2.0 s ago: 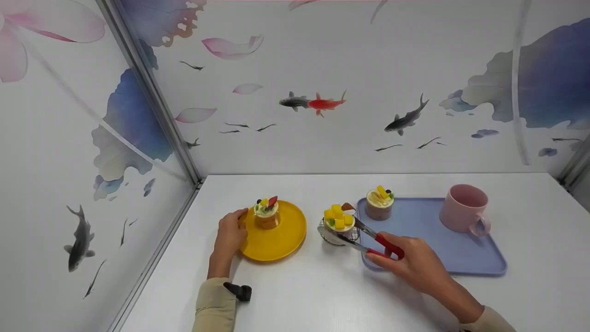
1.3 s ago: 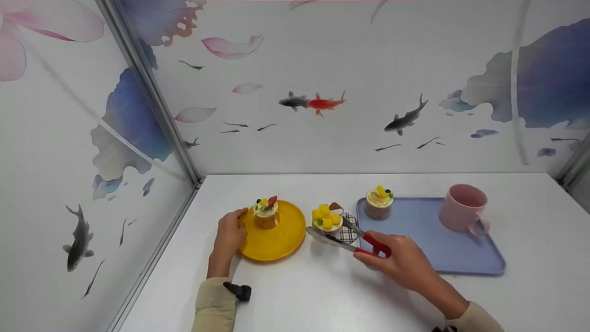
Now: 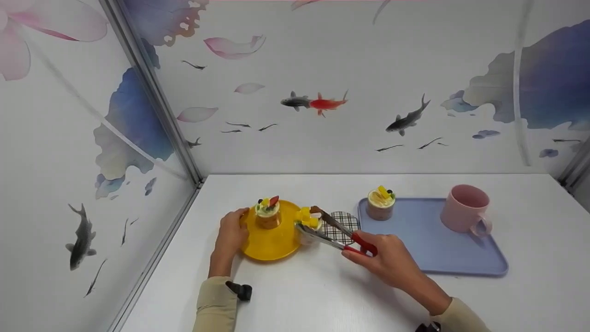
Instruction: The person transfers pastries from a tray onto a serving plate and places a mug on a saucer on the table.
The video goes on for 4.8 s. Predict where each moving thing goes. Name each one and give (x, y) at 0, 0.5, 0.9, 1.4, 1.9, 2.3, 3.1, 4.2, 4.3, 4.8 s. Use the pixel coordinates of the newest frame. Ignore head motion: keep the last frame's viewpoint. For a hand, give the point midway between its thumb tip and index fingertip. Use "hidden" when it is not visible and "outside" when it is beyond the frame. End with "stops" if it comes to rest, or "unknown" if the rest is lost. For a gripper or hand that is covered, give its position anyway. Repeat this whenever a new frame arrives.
small cake topped with mango cubes: (308, 225) (301, 220) (296, 220) (291, 223) (281, 228) (268, 233) stops
metal tongs with red handles: (343, 237) (335, 233) (329, 231) (325, 234) (322, 239) (320, 249) (325, 247) (348, 240) (349, 240) (360, 240)
right hand: (349, 244) (342, 240) (336, 239) (330, 243) (328, 248) (327, 260) (331, 256) (355, 247) (356, 247) (366, 246)

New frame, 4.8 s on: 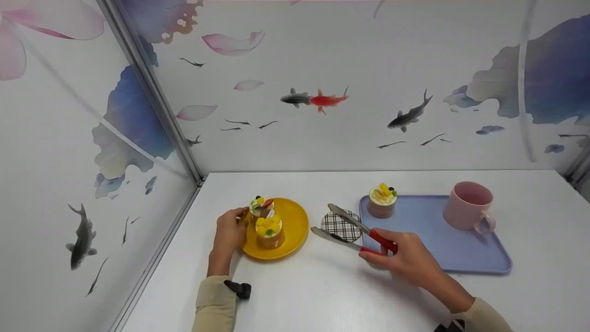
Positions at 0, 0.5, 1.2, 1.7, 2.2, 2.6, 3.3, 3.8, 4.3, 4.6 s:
metal tongs with red handles: (361, 238) (376, 237) (384, 229) (391, 224) (398, 216) (404, 214) (408, 215) (408, 218) (407, 219) (406, 222)
right hand: (368, 245) (381, 243) (389, 236) (396, 230) (403, 225) (408, 223) (411, 227) stops

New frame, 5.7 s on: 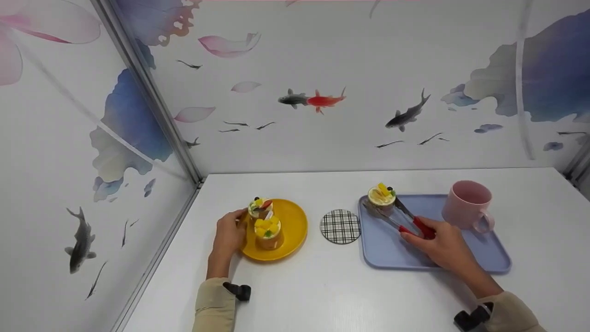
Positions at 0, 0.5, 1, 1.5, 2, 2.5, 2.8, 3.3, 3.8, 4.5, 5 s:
small cake with yellow fruit slices and a blueberry: (381, 200) (380, 200) (379, 200) (376, 202) (374, 203) (367, 204) (363, 204) (352, 208) (341, 209) (325, 212) (315, 213)
metal tongs with red handles: (405, 222) (404, 222) (403, 221) (400, 223) (398, 224) (392, 227) (388, 227) (377, 230) (367, 232) (352, 234) (342, 235)
right hand: (410, 229) (409, 228) (408, 229) (406, 229) (405, 229) (399, 231) (394, 233) (384, 234) (373, 236) (357, 239) (347, 240)

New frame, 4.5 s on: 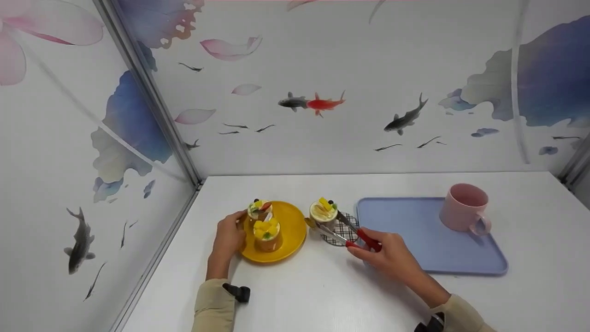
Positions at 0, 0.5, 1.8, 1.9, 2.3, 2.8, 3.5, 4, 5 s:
small cake with yellow fruit slices and a blueberry: (324, 214) (314, 215) (297, 220) (296, 221) (289, 220) (282, 219) stops
metal tongs with red handles: (351, 236) (341, 237) (326, 239) (326, 239) (328, 244) (327, 244) (332, 242) (338, 238) (373, 239)
right hand: (355, 241) (346, 242) (331, 245) (331, 245) (333, 250) (333, 251) (337, 248) (344, 244) (379, 244)

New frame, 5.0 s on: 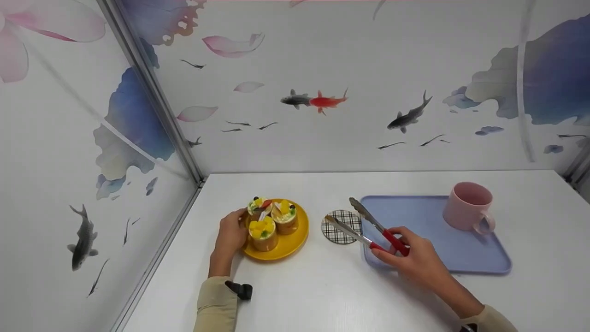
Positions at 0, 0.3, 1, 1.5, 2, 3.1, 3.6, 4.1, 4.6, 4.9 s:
metal tongs with red handles: (375, 237) (384, 239) (420, 249) (431, 257) (442, 264) (459, 279) stops
left hand: (252, 216) (252, 216) (251, 216) (252, 216) (252, 216) (252, 216) (252, 216) (248, 211) (256, 194) (274, 190)
right hand: (382, 243) (389, 244) (422, 253) (434, 263) (447, 269) (465, 294) (467, 293) (471, 279) (491, 242) (501, 221)

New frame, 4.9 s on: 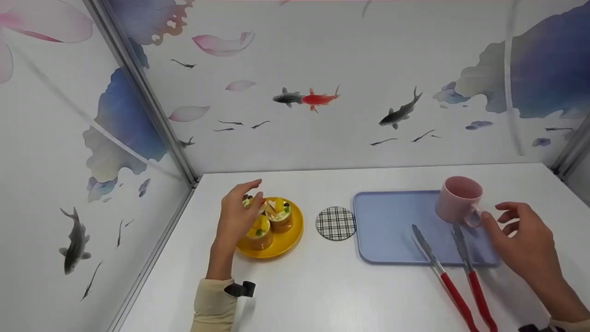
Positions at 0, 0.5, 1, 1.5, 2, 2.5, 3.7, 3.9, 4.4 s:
left hand: (267, 188) (296, 187) (327, 212) (341, 224) (340, 225) (334, 226) stops
right hand: (491, 214) (482, 201) (477, 201) (472, 207) stops

